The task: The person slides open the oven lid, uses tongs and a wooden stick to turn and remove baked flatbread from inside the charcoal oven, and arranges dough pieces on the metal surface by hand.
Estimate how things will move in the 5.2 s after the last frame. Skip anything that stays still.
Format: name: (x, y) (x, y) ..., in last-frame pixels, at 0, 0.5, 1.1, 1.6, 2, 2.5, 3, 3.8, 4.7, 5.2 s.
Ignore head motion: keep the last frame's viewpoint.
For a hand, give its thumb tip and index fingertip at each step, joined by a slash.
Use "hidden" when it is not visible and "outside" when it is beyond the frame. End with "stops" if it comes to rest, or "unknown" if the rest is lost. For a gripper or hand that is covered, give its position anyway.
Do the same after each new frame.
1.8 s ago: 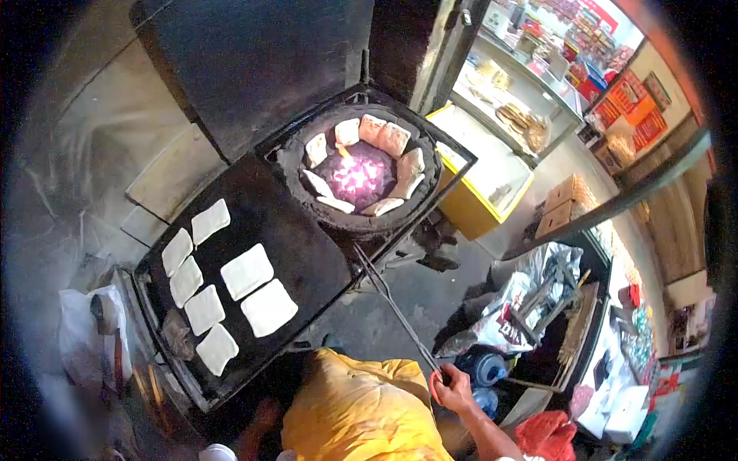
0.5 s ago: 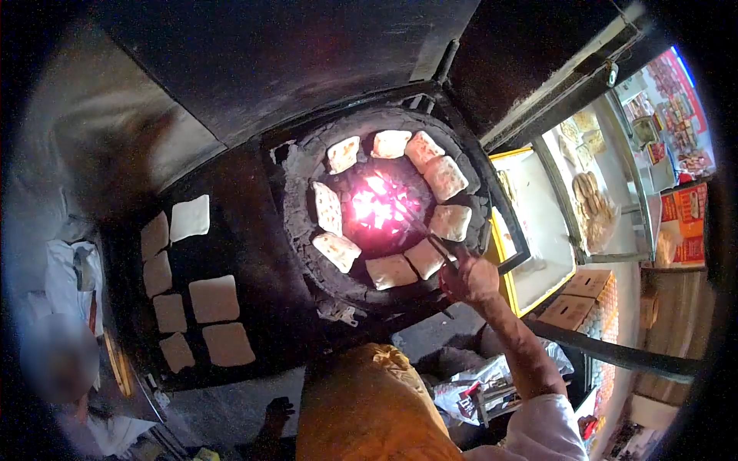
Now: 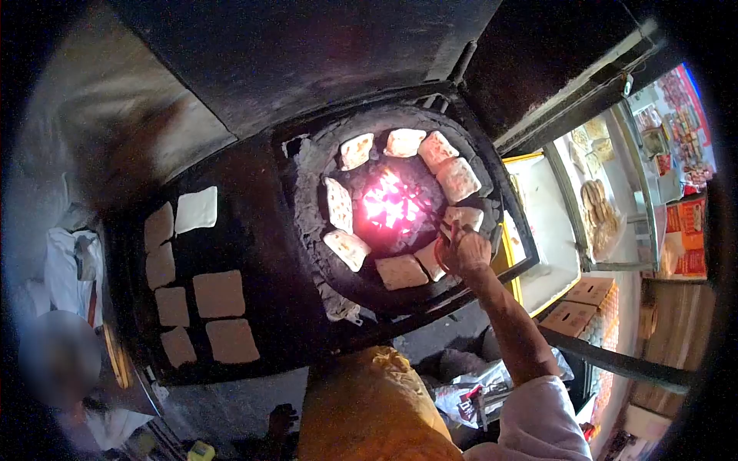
long metal tongs with red handles: (438, 225) (448, 247) (446, 243) (417, 225) (413, 232) (433, 253) (440, 250) (426, 236) (439, 245) (438, 242)
left hand: (289, 408)/(291, 406) (289, 400)/(295, 397) (288, 400)/(296, 400) (287, 409)/(288, 400) (282, 401)/(287, 395) (289, 396)/(295, 392) (292, 398)/(296, 395) (287, 400)/(289, 394) (290, 398)/(293, 391) (295, 399)/(298, 394)
right hand: (444, 243)/(458, 232) (468, 292)/(475, 282) (465, 285)/(474, 279) (426, 253)/(435, 249) (420, 256)/(424, 253) (445, 292)/(452, 286) (454, 282)/(470, 271) (435, 264)/(450, 253) (463, 275)/(459, 277) (456, 278)/(458, 282)

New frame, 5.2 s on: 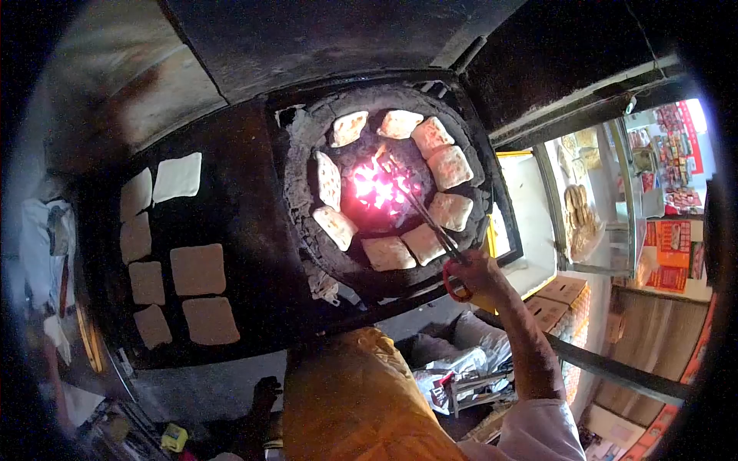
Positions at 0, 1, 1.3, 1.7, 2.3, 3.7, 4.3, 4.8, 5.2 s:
long metal tongs with red handles: (434, 227) (433, 256) (399, 271) (414, 285) (404, 316) (389, 287) (407, 276) (409, 245) (408, 246)
left hand: (272, 382)/(274, 376) (260, 380)/(264, 375) (262, 386)/(265, 379) (277, 334)/(273, 320) (329, 208)/(340, 166) (293, 355)/(295, 342) (294, 376)/(295, 364) (289, 371)/(288, 359) (286, 369)/(285, 356)
right hand: (449, 264)/(450, 268) (449, 290)/(446, 284) (421, 301)/(408, 297) (432, 330)/(426, 322) (428, 388)/(427, 379) (405, 331)/(395, 325) (419, 330)/(429, 307) (426, 286)/(437, 273) (423, 285)/(431, 278)

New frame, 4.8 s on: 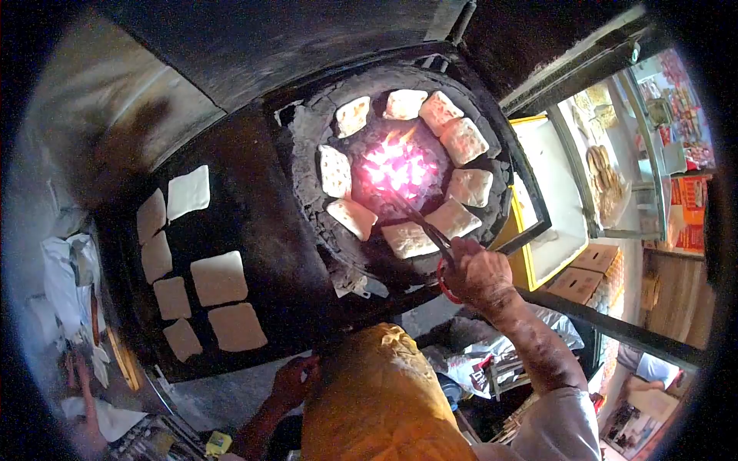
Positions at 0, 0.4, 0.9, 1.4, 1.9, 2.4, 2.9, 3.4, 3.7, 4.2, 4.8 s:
long metal tongs with red handles: (428, 228) (426, 229) (440, 231) (413, 219) (439, 241) (468, 273) (505, 352) (401, 412) (330, 384) (344, 320) hidden
left hand: (318, 370)/(317, 359) (315, 368)/(313, 356) (321, 366)/(319, 354) (322, 370)/(321, 360) (326, 378)/(327, 365) (323, 381)/(326, 369) (312, 414)/(311, 410) (305, 445)/(305, 442) (277, 448)/(279, 446) (260, 454)/(262, 454) (262, 432)/(263, 431)
right hand: (450, 270)/(460, 254) (446, 269)/(455, 261) (465, 286)/(467, 275) (425, 259)/(437, 241) (458, 297)/(462, 282) (471, 340)/(477, 327) (491, 358)/(492, 351) (406, 421)/(404, 418) (353, 422)/(353, 414) (346, 327)/(350, 314) (413, 429)/(415, 425)

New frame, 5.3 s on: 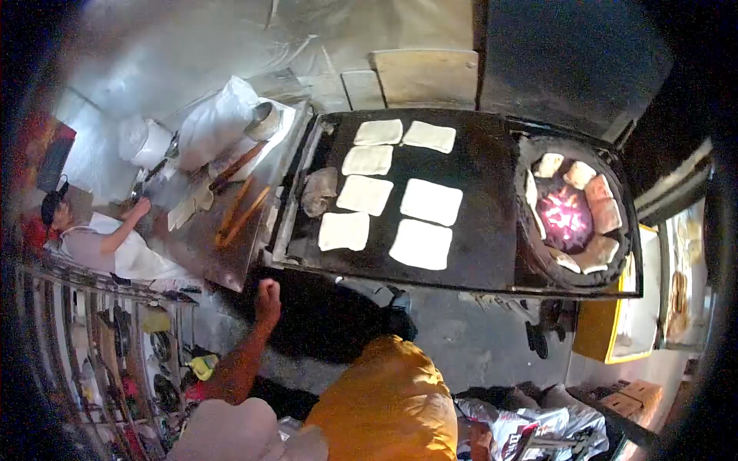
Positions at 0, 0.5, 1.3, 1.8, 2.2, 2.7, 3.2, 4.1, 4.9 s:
wooden tongs: (239, 214) (239, 214) (253, 195) (483, 244) (596, 319) (617, 188) (601, 177) (625, 186) (637, 222)
left hand: (275, 285)/(275, 286) (313, 187)/(310, 187) (262, 194)/(257, 185) (322, 178)/(325, 175) (318, 182)/(309, 180) (351, 331)/(337, 327) (398, 382)/(389, 380) (408, 368)/(405, 367) (413, 350)/(413, 352)
right hand: (473, 424)/(470, 426) (467, 411)/(467, 412) (460, 348)/(469, 332) (450, 301)/(479, 269) (578, 342)/(572, 348) (626, 209)/(631, 202) (611, 189)/(608, 173) (626, 198)/(626, 190) (641, 238)/(645, 235)

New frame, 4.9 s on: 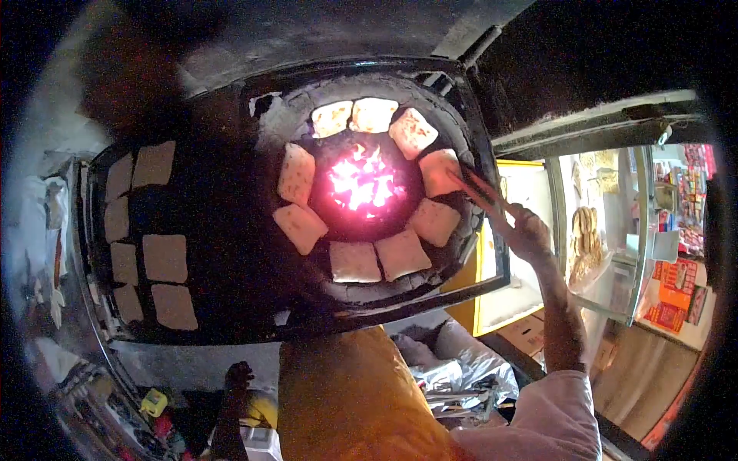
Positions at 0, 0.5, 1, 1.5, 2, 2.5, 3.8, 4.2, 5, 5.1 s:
wooden tongs: (485, 199) (475, 193) (469, 259) (468, 243) (444, 297) (432, 299) (382, 402) (392, 381) (389, 377) (384, 386)
black sliding griddle lid: (182, 226) (182, 226) (182, 226) (182, 226) (182, 226) (182, 226) (208, 219) (317, 205) (379, 206) (371, 193)
dirty brown rag: hidden hidden hidden hidden hidden hidden (113, 285) (177, 255) (249, 230) (247, 232)
raw rectangular dough piece: (116, 219) (116, 219) (116, 219) (116, 219) (116, 219) (116, 219) (132, 214) (210, 186) (307, 156) (308, 155)
left hand: (244, 368)/(248, 367) (236, 368)/(237, 360) (251, 355)/(251, 347) (244, 358)/(246, 354) (245, 365)/(245, 359) (226, 375)/(231, 372) (102, 247)/(109, 241) (164, 226)/(178, 220) (243, 264)/(243, 251) (256, 318)/(258, 306)
right hand: (495, 222)/(507, 210) (484, 221)/(491, 217) (479, 285)/(483, 286) (472, 273)/(476, 270) (461, 326)/(473, 299) (436, 338)/(452, 312) (377, 416)/(377, 417) (381, 407)/(383, 406) (369, 399)/(371, 399) (366, 411)/(370, 404)

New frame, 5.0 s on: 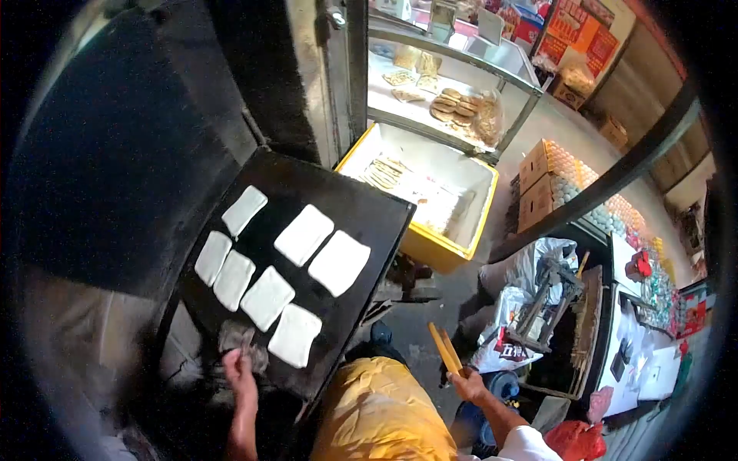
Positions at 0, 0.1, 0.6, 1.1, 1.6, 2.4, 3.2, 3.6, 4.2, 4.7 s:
wooden tongs: (446, 352) (436, 360) (295, 446) outside outside outside stops
left hand: (243, 357)/(239, 351) (268, 377)/(264, 371) outside/(316, 450) outside outside outside (339, 435)/(326, 421) (326, 348)/(305, 321) (221, 288)/(214, 282) (223, 284)/(218, 284)
right hand: (447, 380)/(455, 379) (441, 389)/(446, 382) outside/(330, 457) outside/(390, 456) (401, 460)/(405, 449) outside (485, 410)/(487, 406) (476, 393)/(481, 389) (462, 360)/(460, 356) (420, 346)/(421, 342)

